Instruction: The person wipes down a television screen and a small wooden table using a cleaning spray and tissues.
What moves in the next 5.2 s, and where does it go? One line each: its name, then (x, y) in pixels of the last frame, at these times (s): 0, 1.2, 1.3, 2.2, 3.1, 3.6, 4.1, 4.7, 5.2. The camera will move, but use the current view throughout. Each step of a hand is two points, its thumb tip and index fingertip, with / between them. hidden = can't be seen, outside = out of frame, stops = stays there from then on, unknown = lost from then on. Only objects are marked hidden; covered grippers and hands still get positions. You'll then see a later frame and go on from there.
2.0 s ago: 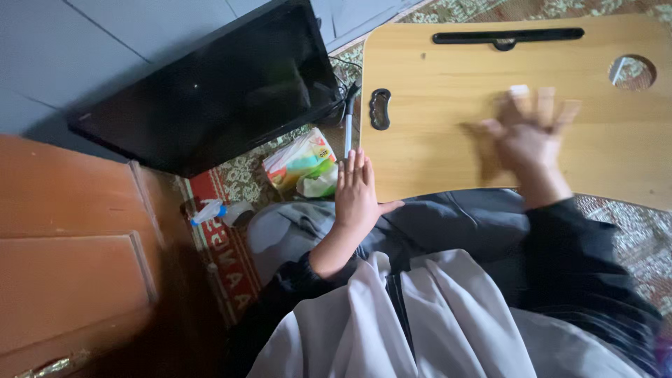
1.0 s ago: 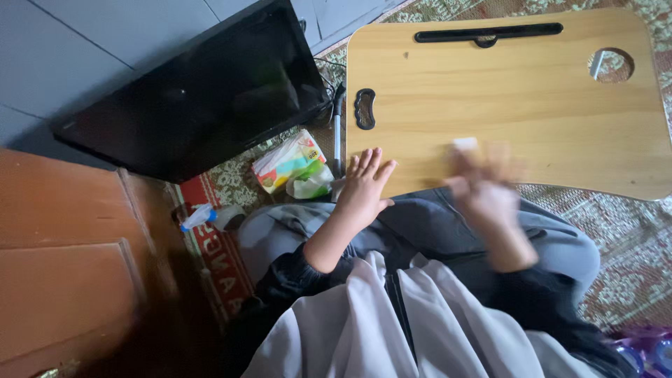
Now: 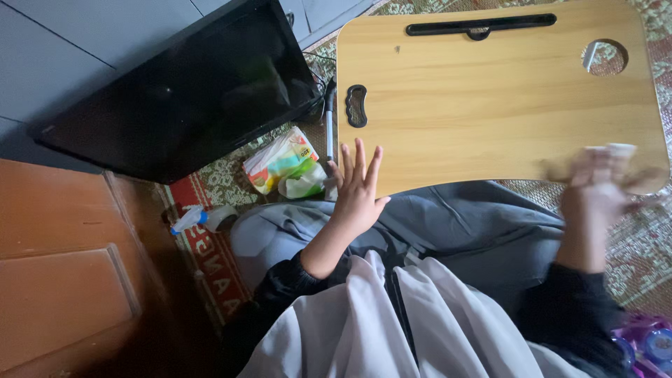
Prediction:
small crumpled white tissue: (614, 153) (564, 12) (559, 10) hidden (321, 197) (332, 163) (361, 152) (365, 148) (365, 148)
left hand: (389, 200)/(378, 147) (388, 199)/(383, 154) (388, 200)/(382, 154) (383, 205)/(374, 163) (308, 206)/(313, 198) (274, 194)/(271, 176) (245, 183)/(244, 185) (255, 188)/(243, 185) (235, 174)/(235, 176)
right hand: (571, 165)/(583, 145) (484, 46)/(504, 35) (522, 12)/outside (373, 198)/(360, 181) (319, 211)/(312, 207) (331, 184)/(323, 180) (304, 188)/(301, 187) (292, 196)/(298, 193) (270, 198)/(271, 192)

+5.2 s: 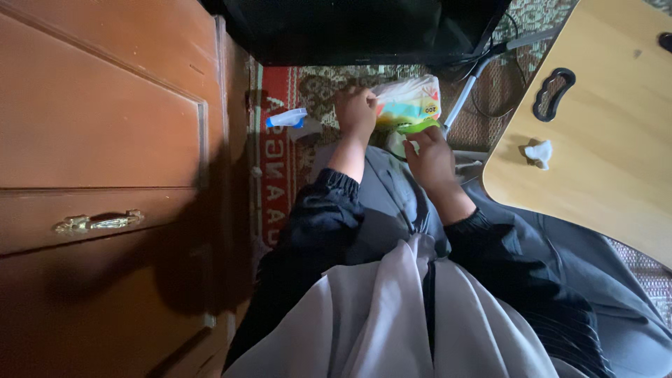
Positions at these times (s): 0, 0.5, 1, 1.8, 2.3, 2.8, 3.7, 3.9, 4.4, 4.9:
small wooden folding table: (604, 136) (604, 136) (604, 136) (604, 136) (604, 136) (604, 136) (604, 136) (604, 136) (604, 136) (663, 168)
larger white tissue: hidden (393, 92) (411, 73) outside outside outside outside outside outside outside
left hand: (373, 97)/(371, 99) (370, 91)/(368, 90) (400, 86)/(400, 69) outside outside outside outside outside outside (527, 126)/(524, 113)
right hand: (406, 143)/(410, 137) (404, 111)/(417, 69) (423, 74)/(421, 62) outside outside outside outside outside outside outside

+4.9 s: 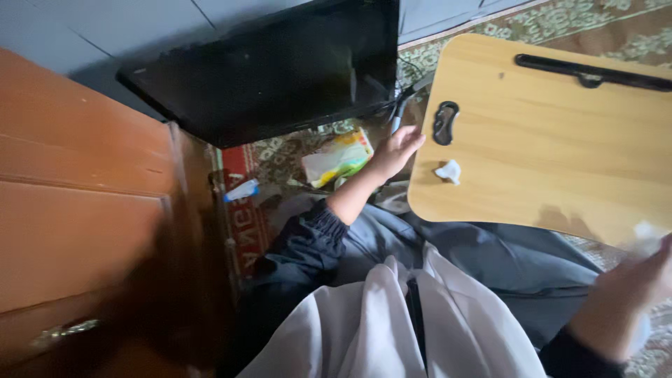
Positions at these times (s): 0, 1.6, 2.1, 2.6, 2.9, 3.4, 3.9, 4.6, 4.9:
small wooden folding table: (556, 136) (638, 68) (639, 66) (612, 60) stops
larger white tissue: (646, 237) hidden hidden hidden (506, 160) (502, 202) (478, 196) (430, 146) (364, 27)
clear plastic strip: hidden hidden hidden (498, 157) (500, 164) (504, 178) (478, 165) (399, 151) (363, 117)
thin black cable: (404, 89) (404, 89) (404, 89) (404, 89) (409, 99) (400, 96) (378, 107) stops
left hand: (423, 136)/(420, 126) (555, 86)/(550, 86) (564, 81)/(557, 84) (450, 109)/(450, 93) (429, 139)/(431, 125) (404, 101)/(402, 88) (419, 130)/(415, 123) (378, 179)/(379, 163) (228, 130)/(199, 112)
right hand: (666, 256)/outside outside outside (517, 140)/(517, 142) (495, 158)/(506, 164) (492, 198)/(488, 199) (464, 191)/(463, 195) (435, 145)/(430, 138) (376, 24)/(365, 19)

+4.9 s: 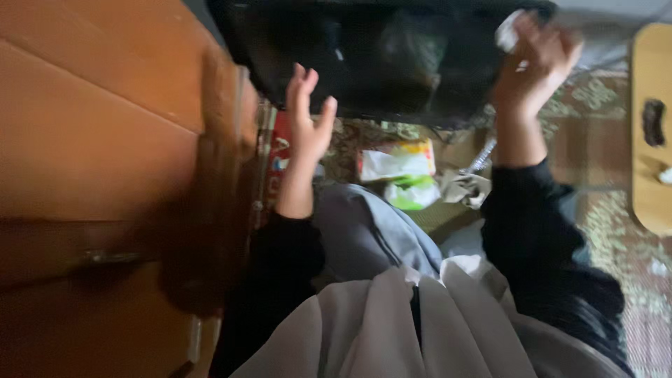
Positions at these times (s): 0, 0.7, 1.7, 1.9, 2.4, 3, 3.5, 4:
larger white tissue: (511, 31) outside outside (524, 4) (374, 25) (484, 30) (458, 85) (512, 21)
left hand: (332, 98)/(314, 71) (213, 7)/outside (230, 12)/(219, 11) (235, 14)/(219, 4) (232, 13)/outside (229, 11)/outside (228, 14)/outside (225, 20)/outside
right hand: (527, 32)/(517, 24) (301, 5)/outside (425, 35)/outside (474, 26)/outside (342, 69)/(369, 30) (438, 59)/(477, 24) (420, 106)/(456, 82) (455, 48)/(502, 22)

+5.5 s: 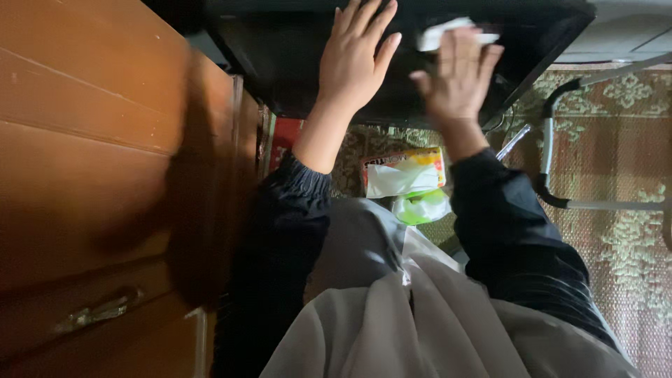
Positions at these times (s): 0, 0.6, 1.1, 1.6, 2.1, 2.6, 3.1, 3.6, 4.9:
larger white tissue: (454, 35) (462, 43) (411, 91) (445, 58) (433, 66) (449, 106) (520, 64) (477, 123) (433, 129)
left hand: (396, 37)/(392, 4) (393, 37)/(389, 10) (395, 38)/(393, 11) (383, 35)/(379, 6) (382, 38)/(379, 8) (385, 41)/(383, 12) (387, 43)/(386, 13) (385, 46)/(381, 15) unknown
right hand: (415, 72)/(452, 30) (400, 39)/(456, 27) (395, 128)/(406, 89) (399, 93)/(452, 58) (428, 98)/(447, 63) (434, 133)/(444, 102) (483, 86)/(528, 62) (458, 146)/(480, 123) (409, 127)/(409, 129)

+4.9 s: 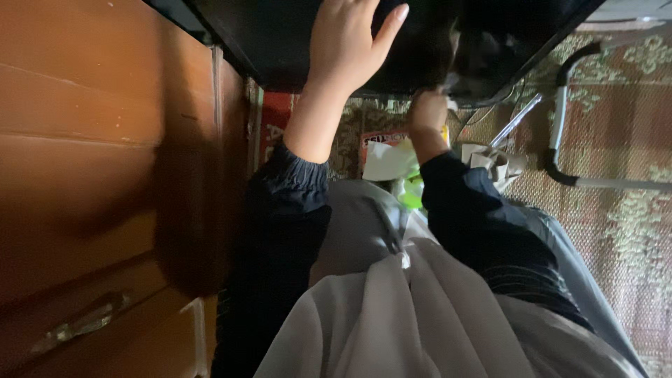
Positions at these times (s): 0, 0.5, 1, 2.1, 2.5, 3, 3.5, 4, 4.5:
larger white tissue: (448, 103) (399, 86) (502, 103) (530, 89) (508, 111) (462, 113) (461, 110) (459, 106) (495, 102)
right hand: (423, 99)/(423, 102) (367, 109)/(372, 92) (468, 108)/(475, 108) (527, 95)/(531, 94) (502, 120)/(502, 116) (458, 117)/(469, 121) (372, 98)/(375, 103) (466, 112)/(466, 116) (501, 98)/(502, 101)

